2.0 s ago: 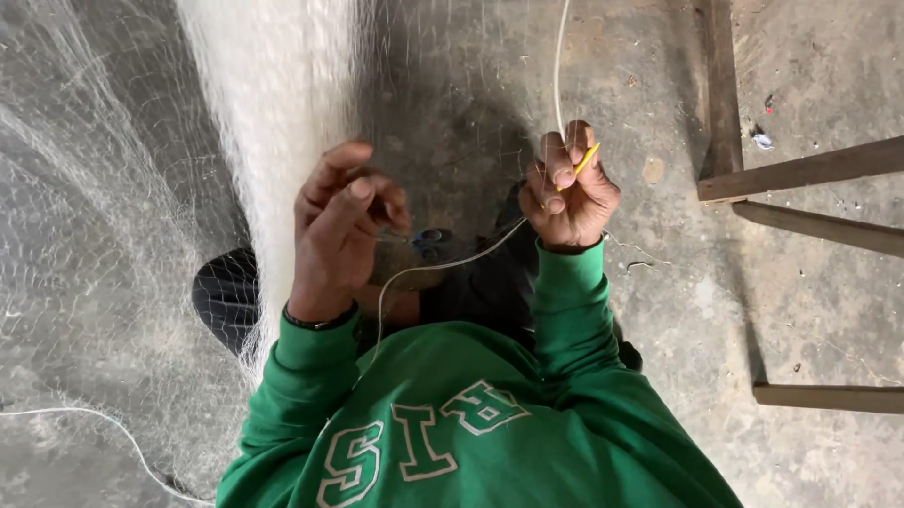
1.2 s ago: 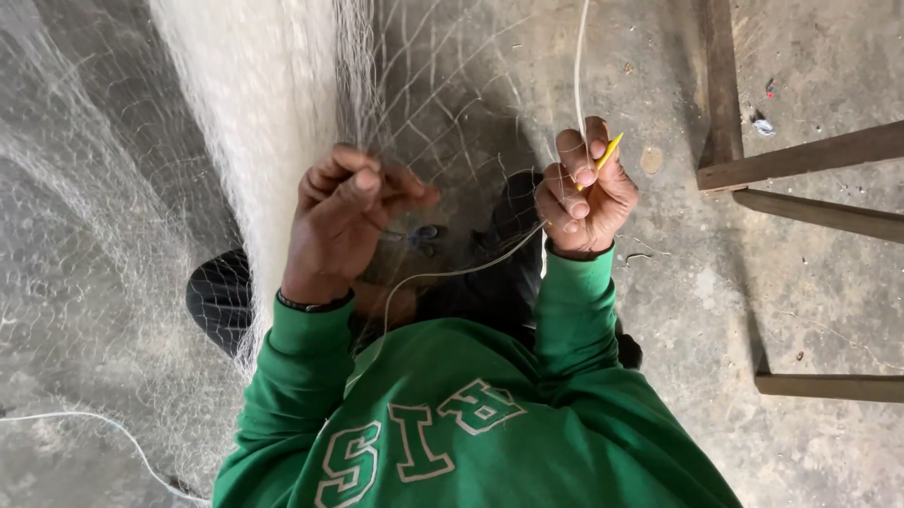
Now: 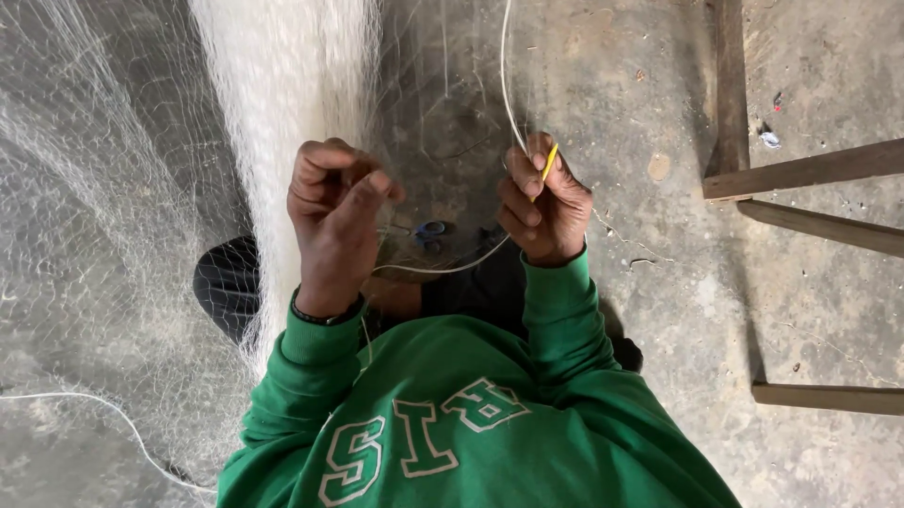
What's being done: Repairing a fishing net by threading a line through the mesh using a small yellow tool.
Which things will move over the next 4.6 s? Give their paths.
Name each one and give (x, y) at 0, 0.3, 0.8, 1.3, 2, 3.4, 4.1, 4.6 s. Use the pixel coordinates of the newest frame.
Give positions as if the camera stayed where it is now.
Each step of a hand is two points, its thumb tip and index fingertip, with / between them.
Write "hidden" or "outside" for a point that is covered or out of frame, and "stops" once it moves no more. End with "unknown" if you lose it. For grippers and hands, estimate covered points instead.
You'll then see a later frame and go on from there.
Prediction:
yellow netting needle: (548, 165) (556, 166) (537, 148) (517, 144) (516, 149) (458, 197) (429, 240) (599, 335)
white fishing net: (292, 120) (281, 118) (287, 107) (283, 111) (284, 102) (278, 142) stops
white cord: (507, 237) (513, 240) (495, 230) (484, 226) (486, 226) (424, 205) (442, 183) (428, 193)
left hand: (376, 174)/(350, 163) (367, 155)/(351, 148) (301, 147)/(323, 149) (275, 143)/(300, 147) (266, 163)/(281, 158) (333, 188)/(352, 180) (338, 207)/(377, 182) (393, 227)/(365, 185)
right hand: (553, 156)/(544, 163) (561, 158)/(551, 165) (543, 140)/(531, 144) (525, 134)/(513, 137) (525, 138)/(511, 143) (457, 196)/(466, 202) (420, 243)/(426, 221) (605, 362)/(617, 362)

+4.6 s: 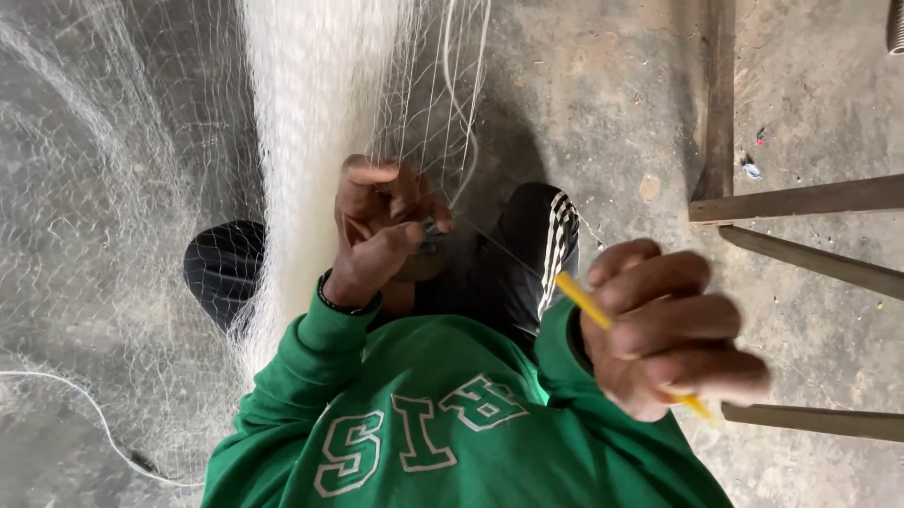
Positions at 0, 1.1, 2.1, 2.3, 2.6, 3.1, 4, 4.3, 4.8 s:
yellow netting needle: (629, 343) (453, 200) (438, 369) (462, 262) (462, 217) (433, 249) (475, 244) (516, 256) (514, 254)
white cord: (458, 195) (453, 175) (441, 177) (437, 186) (443, 188) (459, 186) (476, 160) (492, 230) (494, 243)
left hand: (418, 225)/(398, 181) (413, 197)/(426, 206) (446, 234)/(429, 197) (433, 222)/(418, 186) (437, 233)/(420, 194) (439, 223)/(431, 192) (408, 234)/(404, 191) (401, 212)/(389, 179) (351, 203)/(339, 169)
right hand: (636, 369)/(644, 369) (463, 191)/(457, 195) (429, 374)/(433, 360) (473, 265)/(460, 257) (465, 215)/(470, 217) (445, 254)/(440, 245) (476, 252)/(469, 251) (517, 266)/(507, 267) (515, 266)/(506, 268)

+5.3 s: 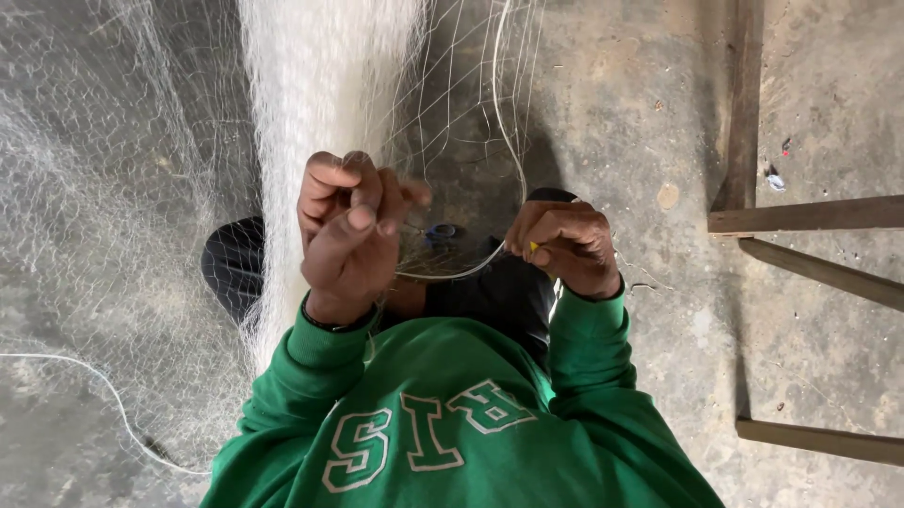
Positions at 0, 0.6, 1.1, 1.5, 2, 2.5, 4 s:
yellow netting needle: (534, 247) (607, 256) (462, 177) (463, 177) (462, 171) (514, 170) (462, 201)
white cord: (506, 243) (458, 190) (487, 145) (482, 153) (480, 128) (474, 188) (451, 184)
left hand: (362, 211)/(351, 180) (415, 203)/(404, 161) (377, 240)/(387, 240) (370, 234)/(387, 237) (373, 231)/(393, 235) (422, 228)/(413, 222) (454, 253)/(422, 208)
right hand: (532, 256)/(525, 260) (654, 261)/(616, 249) (470, 180)/(478, 174) (472, 178)/(492, 182) (474, 181)/(457, 156) (515, 184)/(508, 176) (464, 202)/(469, 204)

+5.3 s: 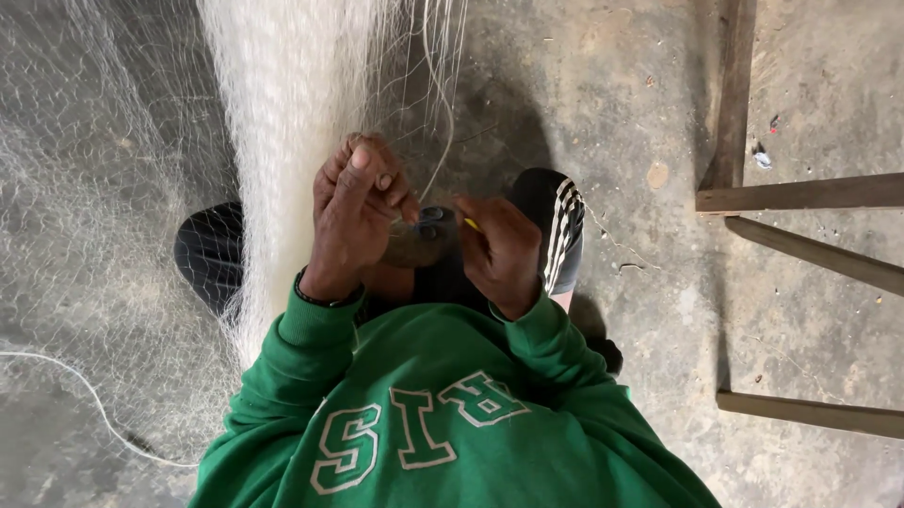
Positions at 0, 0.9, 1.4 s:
yellow netting needle: (472, 224) (474, 278) hidden
left hand: (363, 152)/(378, 175) (448, 199)/(410, 179) (406, 160)/(406, 185)
right hand: (464, 210)/(454, 198) (451, 295)/(433, 237) (480, 199)/(443, 186)

